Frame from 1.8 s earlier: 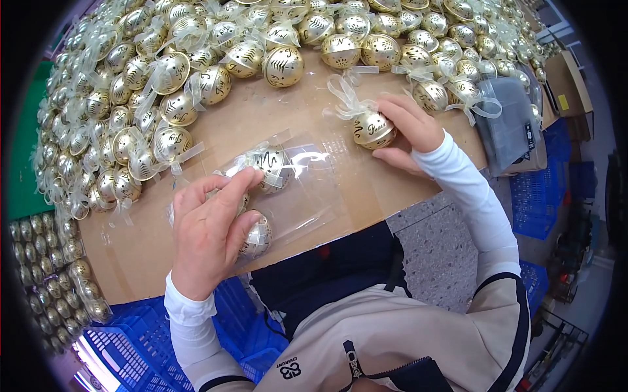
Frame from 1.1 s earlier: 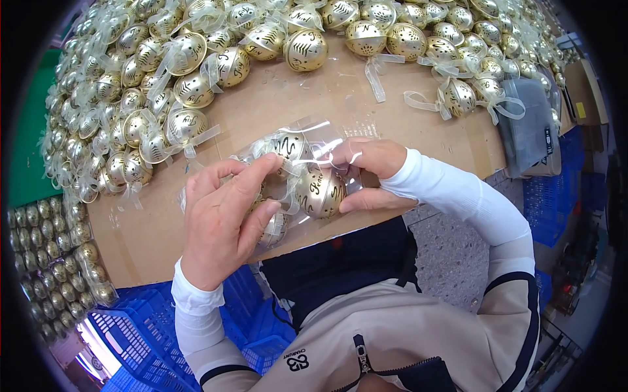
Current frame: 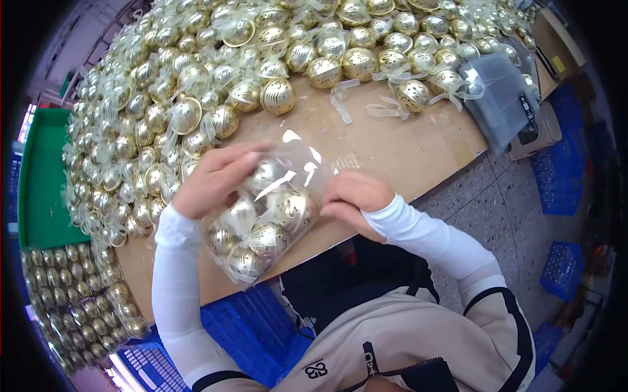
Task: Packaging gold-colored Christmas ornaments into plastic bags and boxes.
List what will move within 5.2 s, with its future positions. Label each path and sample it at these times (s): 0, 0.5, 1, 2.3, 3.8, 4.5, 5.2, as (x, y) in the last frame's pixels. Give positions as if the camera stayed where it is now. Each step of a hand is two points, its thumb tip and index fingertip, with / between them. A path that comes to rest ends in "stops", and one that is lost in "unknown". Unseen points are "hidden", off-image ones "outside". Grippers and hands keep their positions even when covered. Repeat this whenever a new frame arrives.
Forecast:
gold ball ornament with ribbon: (293, 209) (295, 206) (293, 201) (256, 213) hidden (309, 201) hidden
clear plastic box of gold ornaments: (263, 216) (291, 215) (291, 222) (314, 184) (321, 172) (318, 166) (344, 124)
left hand: (253, 159)/(265, 149) (235, 280)/(194, 252) (235, 287)/(225, 270) (265, 251)/(225, 229) (258, 238)/(224, 235) (234, 192)/(242, 183) (236, 220)/(179, 195)
right hand: (329, 214)/(328, 202) (349, 227)/(320, 191) (342, 232)/(312, 208) (304, 253)/(249, 240) (238, 187)/(261, 194) (259, 192)/(268, 170) (354, 203)/(319, 133)

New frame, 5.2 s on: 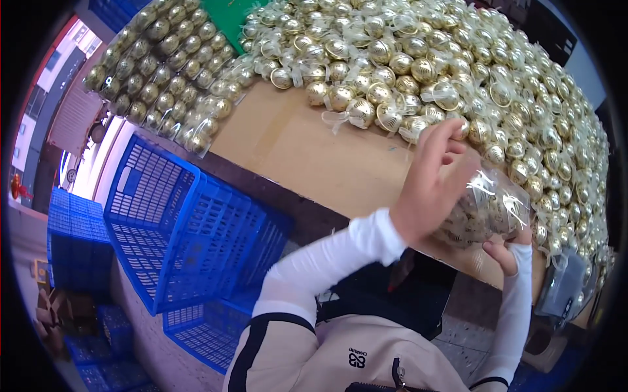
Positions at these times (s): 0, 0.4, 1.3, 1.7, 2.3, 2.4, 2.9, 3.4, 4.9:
clear plastic box of gold ornaments: (481, 208) (321, 122) (208, 98) (237, 76) stops
clear folding plastic box with black label: hidden hidden hidden hidden (555, 283) (558, 284) (585, 279) (560, 256) (479, 229)
left hand: (480, 189)/(460, 140) (325, 174)/(289, 107) (210, 84)/(214, 75) (238, 57)/(236, 43) (337, 114)/(354, 100) (348, 129)/(366, 115) (430, 179)/(446, 167) (550, 250)/(558, 221) (450, 191)/(450, 195)
right hand: (487, 248)/(503, 198) (387, 220)/(398, 158) (435, 270)/(434, 245) (560, 292)/(578, 313) (564, 303)/(574, 319) (569, 304)/(571, 316) unknown

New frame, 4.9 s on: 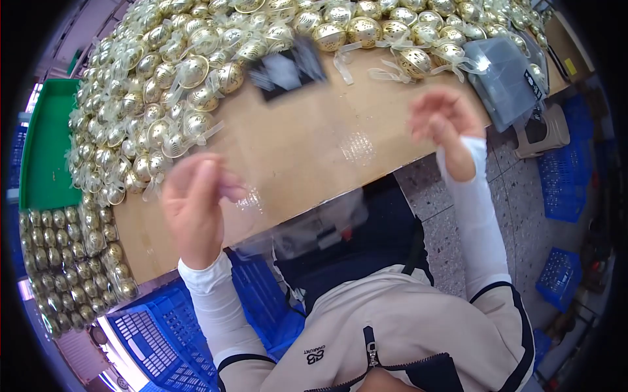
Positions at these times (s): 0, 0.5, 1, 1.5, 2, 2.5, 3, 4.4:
clear folding plastic box with black label: (309, 152) (254, 151) (252, 153) (244, 159) (290, 214) (306, 256) (339, 200) (339, 188)
left hand: (229, 168)/(242, 163) (205, 224)/(202, 204) (210, 233)/(211, 211) (186, 229)/(189, 210) (250, 244)/(256, 238) (293, 254)/(267, 230) (318, 224)/(296, 183) (293, 227)/(261, 149)
right hand: (425, 121)/(424, 84) (382, 185)/(367, 152) (366, 170)/(360, 171) (348, 185)/(354, 188) (365, 197)/(377, 111) (375, 235)/(349, 229) (426, 98)/(382, 100) (403, 72)/(364, 55)

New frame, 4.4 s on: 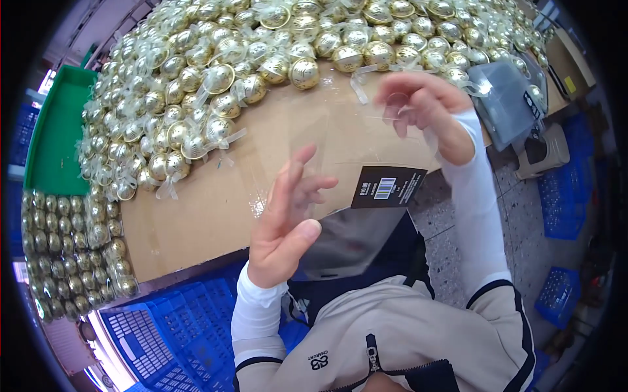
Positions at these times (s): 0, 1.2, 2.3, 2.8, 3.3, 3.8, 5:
clear folding plastic box with black label: (358, 191) (327, 248) (345, 261) (349, 264) (349, 261) stops
left hand: (314, 225)/(292, 152) (286, 253)/(272, 219) (321, 244)/(309, 222) (335, 246)/(329, 239) (335, 258)/(328, 241) stops
right hand: (415, 95)/(383, 79) (346, 202)/(336, 192) (365, 245)/(367, 210) (368, 251)/(361, 229) (356, 211)/(353, 206) (345, 214)/(361, 217) (365, 230)/(360, 225)

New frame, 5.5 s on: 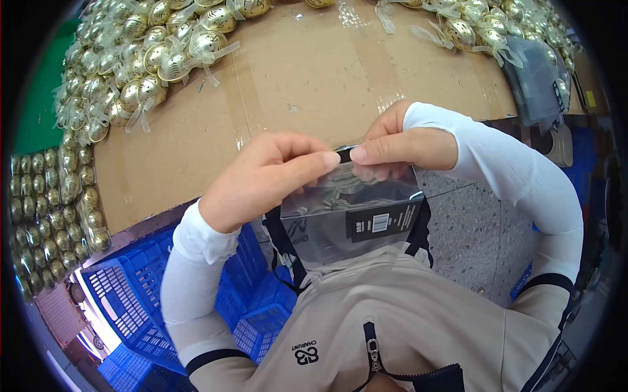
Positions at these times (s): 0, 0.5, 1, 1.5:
clear folding plastic box with black label: (351, 211) (319, 212) (281, 95) (288, 101)
left hand: (325, 147)/(329, 166) (284, 174)/(293, 187) (264, 178)/(239, 135) (250, 177)/(225, 128)
right hand: (355, 157)/(372, 174) (396, 229)/(341, 144) (318, 32)/outside (379, 28)/outside

